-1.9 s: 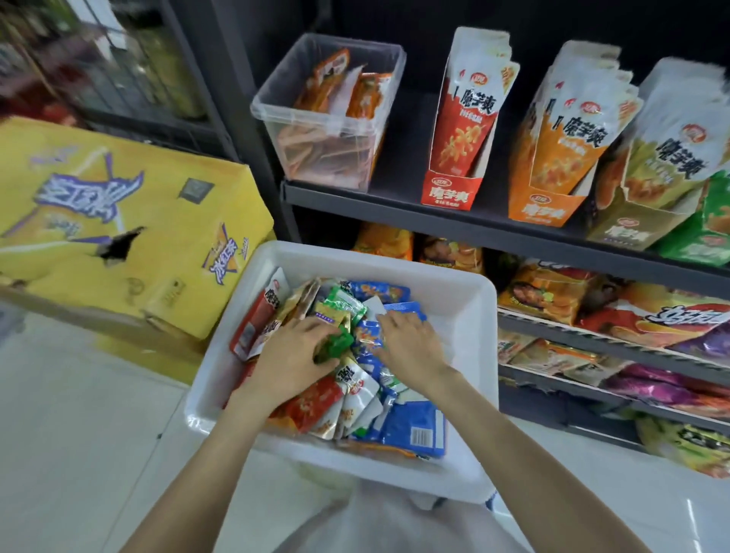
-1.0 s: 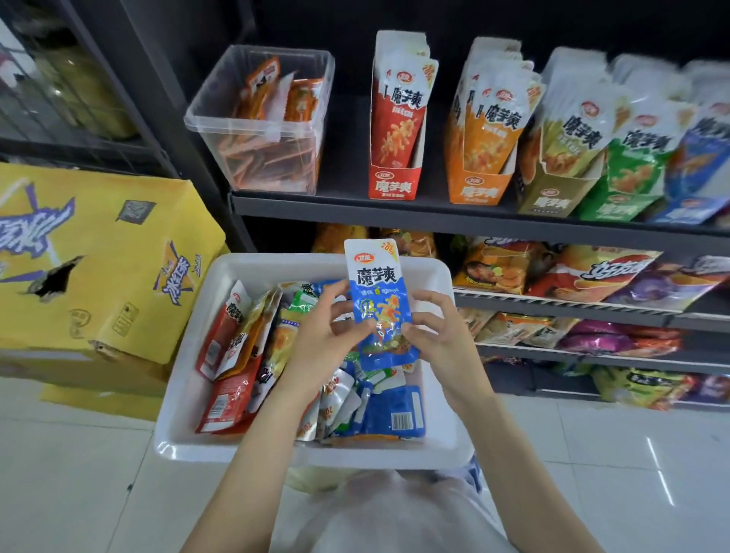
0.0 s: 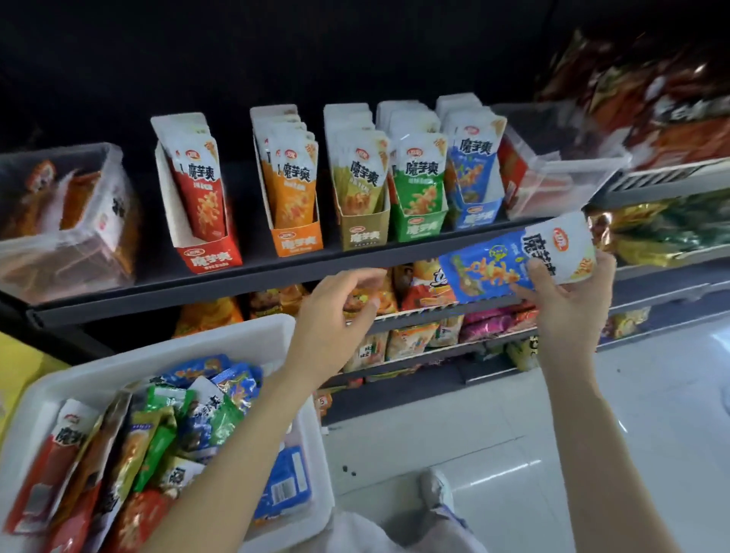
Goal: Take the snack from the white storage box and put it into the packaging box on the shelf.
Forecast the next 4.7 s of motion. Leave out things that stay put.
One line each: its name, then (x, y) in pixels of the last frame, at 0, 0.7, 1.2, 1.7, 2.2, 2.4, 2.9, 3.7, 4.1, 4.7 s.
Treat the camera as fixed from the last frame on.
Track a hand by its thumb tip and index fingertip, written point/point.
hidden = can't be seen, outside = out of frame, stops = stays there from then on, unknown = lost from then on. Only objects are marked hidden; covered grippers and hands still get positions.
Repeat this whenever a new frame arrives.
blue snack packet: (519, 259) (490, 143) (473, 159) stops
green snack packet: (217, 413) (217, 413) (217, 413) (217, 413) (217, 413) (217, 413) (179, 409) (326, 327) (475, 194) (413, 182)
left hand: (376, 298)/(383, 272) (471, 212)/(462, 198) (469, 203)/(463, 204) (435, 244)/(445, 236) (169, 457)/(160, 435) (139, 472)/(122, 448) (122, 446)/(124, 434) (298, 358)/(297, 335) (385, 247)/(385, 236) (406, 220)/(405, 214)
right hand: (536, 258)/(570, 249) (512, 114)/(513, 103) (499, 127)/(496, 100) (470, 234)/(457, 231) (277, 404)/(261, 399) (201, 430)/(197, 418) (190, 397)/(190, 403) (337, 311)/(346, 270) (507, 180)/(510, 166) (426, 163)/(443, 140)

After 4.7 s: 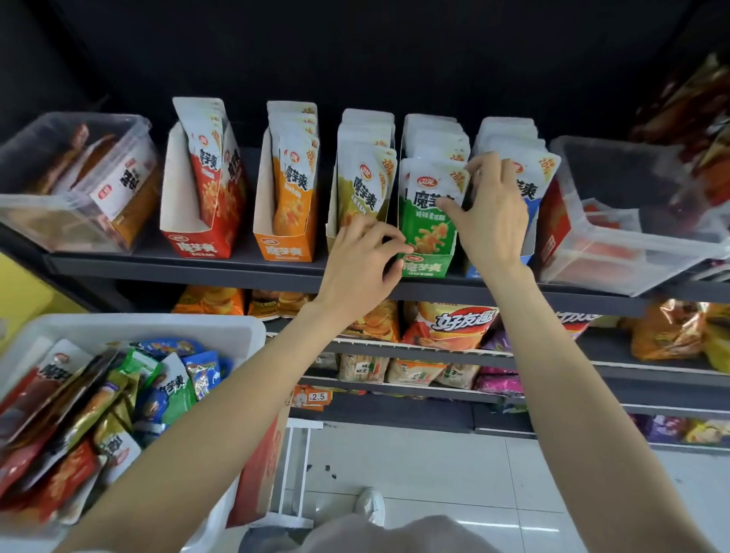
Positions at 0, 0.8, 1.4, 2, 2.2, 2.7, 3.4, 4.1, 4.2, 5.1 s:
green snack packet: (176, 390) (176, 390) (173, 404) (129, 370) (126, 368) (256, 316) (434, 209) stops
blue snack packet: hidden hidden hidden hidden hidden (155, 417) (155, 417) (155, 417) (155, 417) (176, 383)
left hand: (399, 256)/(404, 247) (141, 408)/(148, 384) (132, 401)/(131, 384) (125, 376)/(136, 359) (119, 369)/(126, 358) (219, 315)/(222, 297) (388, 269)/(401, 244) (153, 328)/(162, 318) (138, 361)/(138, 348) (132, 378)/(144, 367)
right hand: (442, 195)/(470, 171) (183, 383)/(183, 376) (183, 373)/(193, 371) (146, 400)/(144, 395) (139, 390)/(142, 374) (269, 308)/(268, 292) (444, 204)/(459, 214) (218, 363)/(220, 359) (190, 376)/(189, 370) (190, 371)/(197, 364)

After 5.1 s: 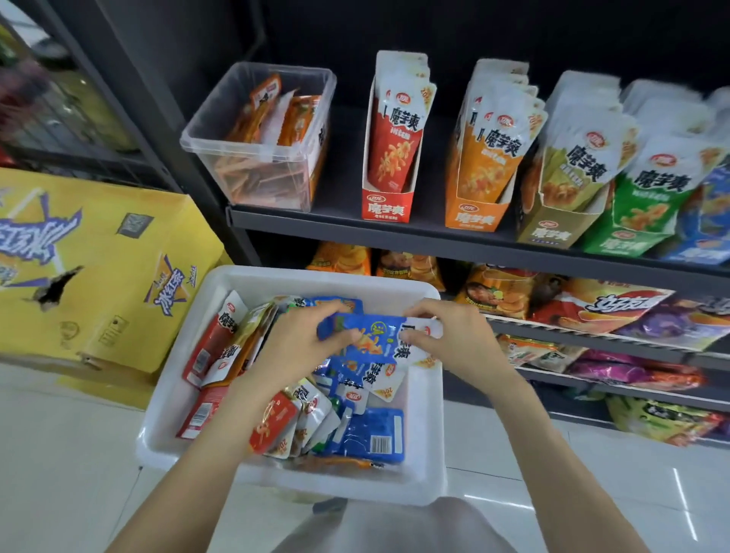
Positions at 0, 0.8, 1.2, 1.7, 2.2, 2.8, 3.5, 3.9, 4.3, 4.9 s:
blue snack packet: (386, 340) outside outside outside outside outside outside outside hidden hidden
blue snack packet: (374, 372) (374, 372) (374, 372) (374, 372) (374, 372) (361, 345) (520, 295) (697, 270) (724, 184) (707, 187)
left hand: (364, 331)/(357, 322) (647, 251)/(658, 242) (671, 254)/(698, 231) (703, 244)/(706, 230) (435, 304)/(434, 292) (332, 317)/(334, 281) (522, 306)/(529, 282) (688, 268)/(694, 247) (703, 250)/(713, 227) (712, 253)/(716, 240)
right hand: (400, 329)/(403, 324) outside outside outside (478, 320)/(469, 311) (376, 356)/(370, 324) (555, 241)/(562, 238) outside outside outside

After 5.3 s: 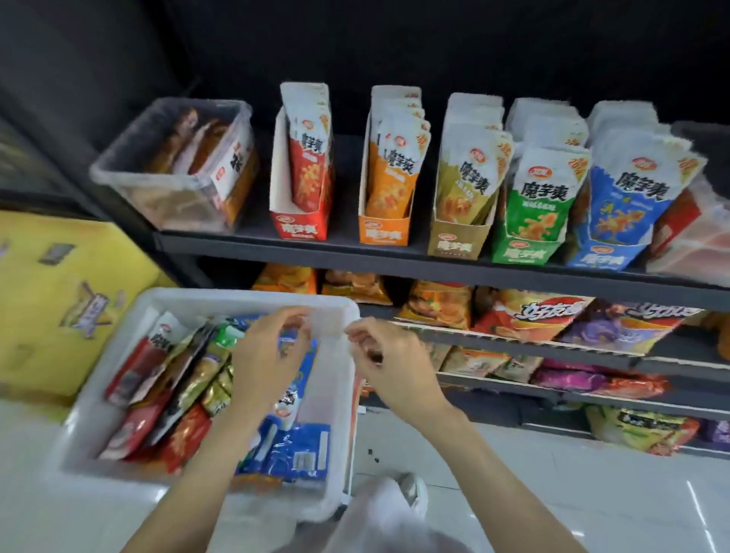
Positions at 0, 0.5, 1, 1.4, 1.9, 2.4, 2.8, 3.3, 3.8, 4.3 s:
blue snack packet: (261, 326) (258, 329) (282, 287) (496, 256) (678, 182) (647, 193) (641, 190) stops
green snack packet: (227, 337) (227, 337) (227, 337) (227, 337) (227, 337) (227, 337) (227, 337) (227, 337) (230, 341) (266, 346)
left hand: (307, 325)/(309, 314) (258, 347)/(247, 321) (246, 302)/(258, 293) (479, 263)/(472, 242) (662, 174)/(663, 126) (627, 211)/(617, 166) (474, 265)/(478, 253) (221, 374)/(222, 358) (214, 357)/(216, 348) (249, 362)/(247, 323)
right hand: (354, 346)/(347, 333) (282, 327)/(278, 307) (311, 318)/(308, 318) (503, 271)/(520, 260) (722, 185)/(702, 203) (651, 232)/(688, 198) (560, 271)/(557, 258) (277, 360)/(271, 343) (249, 334)/(249, 334) (292, 389)/(280, 378)

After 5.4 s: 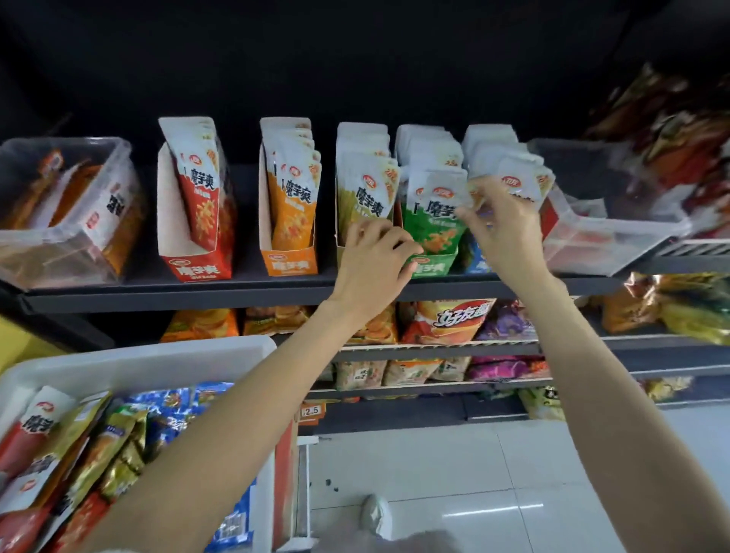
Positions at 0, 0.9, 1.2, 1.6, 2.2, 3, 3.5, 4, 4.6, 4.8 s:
gold snack packet: (100, 456) (100, 456) (106, 444) (113, 430) (132, 376) (312, 317) (365, 202) (368, 207) stops
gold snack packet: hidden (97, 473) (97, 473) (97, 473) (97, 473) (97, 473) hidden hidden hidden (123, 497)
left hand: (410, 259)/(412, 249) (224, 333)/(231, 330) (126, 462)/(119, 440) (115, 489)/(107, 462) (104, 400)/(116, 385) (274, 315)/(274, 284) (338, 254)/(344, 247) (325, 249)/(330, 237) (121, 489)/(126, 443) (120, 502)/(128, 451)
right hand: (460, 205)/(468, 187) (298, 351)/(294, 335) (183, 412)/(176, 410) (124, 423)/(138, 415) (188, 385)/(188, 388) (330, 304)/(333, 302) (381, 179)/(389, 158) (370, 220)/(385, 206) (142, 440)/(158, 428) (141, 509)/(176, 479)

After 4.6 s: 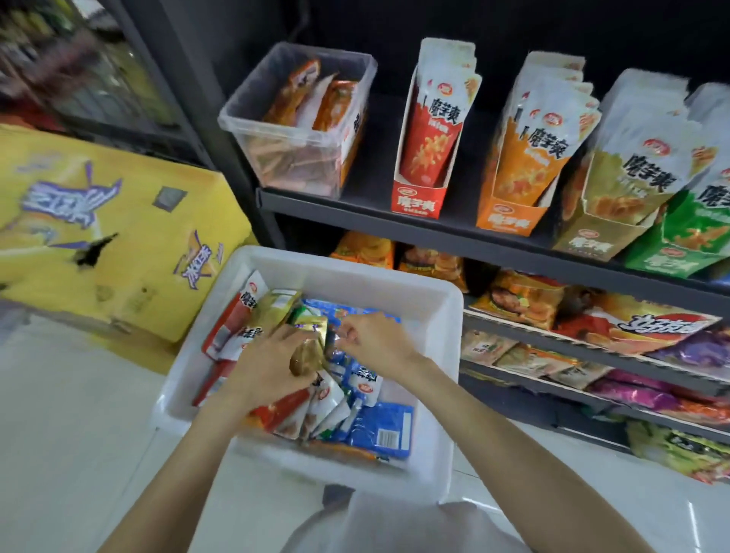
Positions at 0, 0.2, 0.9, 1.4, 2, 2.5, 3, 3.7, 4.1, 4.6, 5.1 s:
gold snack packet: hidden (316, 382) (367, 298) (542, 253) (654, 171) (641, 179) (641, 179) (641, 179) (641, 179) hidden hidden
gold snack packet: hidden hidden (312, 338) (312, 338) (312, 338) (312, 338) (314, 360) (370, 317) (521, 280) (713, 158) (645, 178)
left hand: (317, 375)/(314, 338) (314, 385)/(315, 345) (354, 295)/(353, 290) (492, 262)/(499, 247) (599, 204)/(602, 169) (487, 234)/(491, 228) (299, 377)/(303, 343) (364, 324)/(357, 313) (486, 304)/(490, 278) (622, 189)/(634, 144) (606, 198)/(615, 164)
right hand: (335, 341)/(342, 335) (323, 396)/(347, 383) (409, 268)/(416, 266) (574, 238)/(587, 228) (680, 170)/(702, 166) (551, 272)/(556, 260) (322, 376)/(343, 375) (401, 295)/(409, 283) (554, 269)/(559, 254) outside (676, 184)/outside

